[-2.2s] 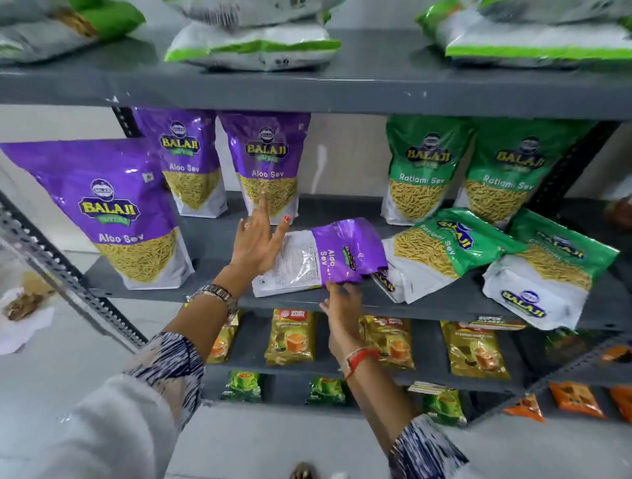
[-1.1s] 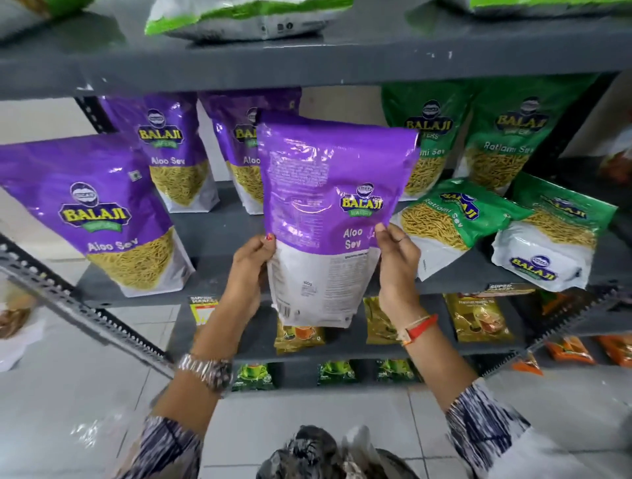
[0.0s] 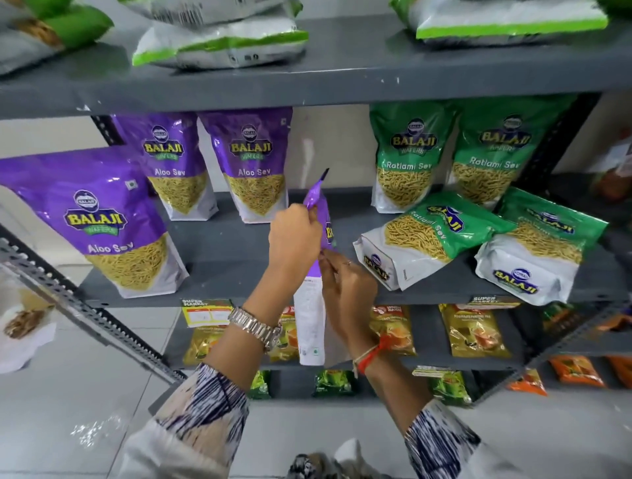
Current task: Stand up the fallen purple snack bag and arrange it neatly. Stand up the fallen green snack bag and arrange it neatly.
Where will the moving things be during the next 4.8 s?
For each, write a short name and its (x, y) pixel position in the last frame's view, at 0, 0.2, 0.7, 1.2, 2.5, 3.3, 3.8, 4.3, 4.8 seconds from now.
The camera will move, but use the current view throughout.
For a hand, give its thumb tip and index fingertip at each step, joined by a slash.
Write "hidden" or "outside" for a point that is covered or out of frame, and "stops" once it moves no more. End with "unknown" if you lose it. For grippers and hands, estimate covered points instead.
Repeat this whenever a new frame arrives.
purple Balaji Aloo Sev bag: (316, 269) (314, 271) (321, 240) (298, 232) (220, 226) stops
green Balaji Ratlami Sev bag: (425, 240) (425, 240) (425, 240) (425, 240) (425, 240) (423, 242) (449, 250) (479, 258) (440, 233)
left hand: (306, 210)/(306, 225) (300, 210)/(301, 233) (268, 182)/(285, 190) (295, 285)/(285, 261) (218, 268)/(199, 265) (418, 232)/(416, 240) (442, 284)/(427, 271) (485, 344)/(437, 297) (440, 291)/(412, 260)
right hand: (324, 255)/(319, 248) (370, 261)/(365, 251) (348, 256)/(334, 259) (331, 238)/(322, 245) (306, 235)/(316, 224) (422, 248)/(432, 258) (477, 261)/(483, 254) (523, 300)/(529, 277) (475, 263)/(476, 244)

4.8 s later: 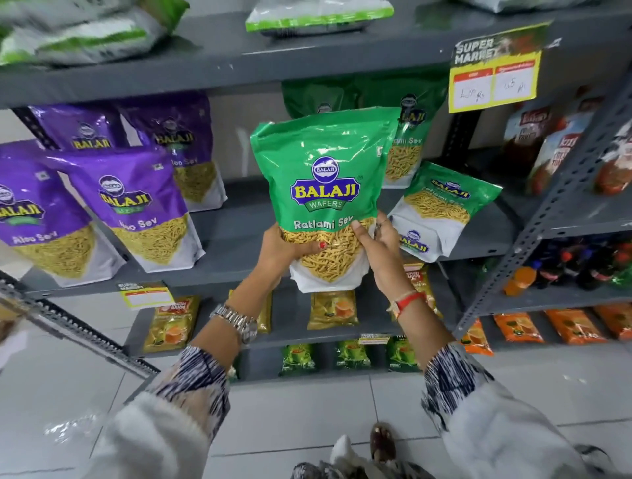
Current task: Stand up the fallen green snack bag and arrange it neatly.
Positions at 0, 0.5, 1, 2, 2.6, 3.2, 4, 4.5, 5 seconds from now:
green Balaji Ratlami Sev bag: (326, 201) (323, 182) stops
green Balaji Ratlami Sev bag: (439, 210) (439, 210) (434, 213) (444, 233) (412, 235) (434, 211) (434, 174) (435, 175) (440, 166)
left hand: (323, 250)/(307, 227) (323, 217)/(310, 200) (362, 205)/(348, 199) (425, 244)/(423, 239) (379, 289)/(378, 264) (401, 251)/(402, 231) (412, 216)/(399, 194) (418, 221)/(400, 199) (306, 205)/(289, 205)
right hand: (352, 224)/(356, 208) (347, 194)/(359, 179) (430, 189)/(440, 172) (475, 249)/(469, 256) (450, 279)/(444, 269) (461, 237)/(459, 225) (455, 191)/(453, 186) (458, 194)/(461, 192) (361, 223)/(369, 209)

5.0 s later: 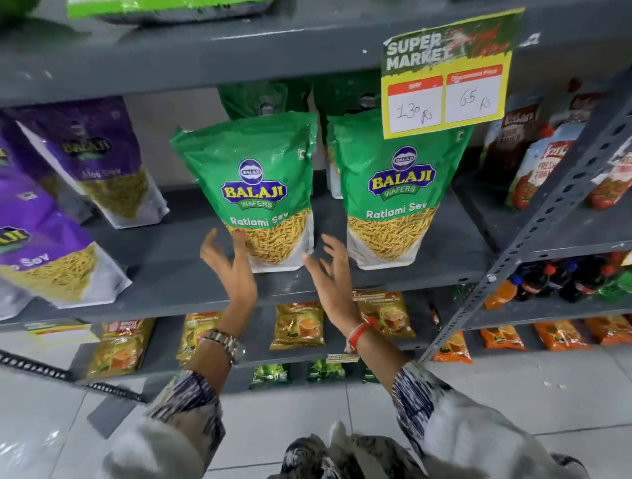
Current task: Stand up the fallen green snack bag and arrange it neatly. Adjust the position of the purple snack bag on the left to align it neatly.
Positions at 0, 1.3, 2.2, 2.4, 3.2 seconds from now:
purple Balaji Aloo Sev bag: (44, 252) (44, 252) (15, 242) (24, 242) (44, 236)
left hand: (239, 233)/(222, 230) (220, 248)/(214, 239) (16, 273)/(28, 265) (19, 274)/(27, 267) outside
right hand: (304, 255)/(317, 236) (300, 264)/(316, 252) (84, 253)/(108, 242) (84, 254)/(108, 243) outside

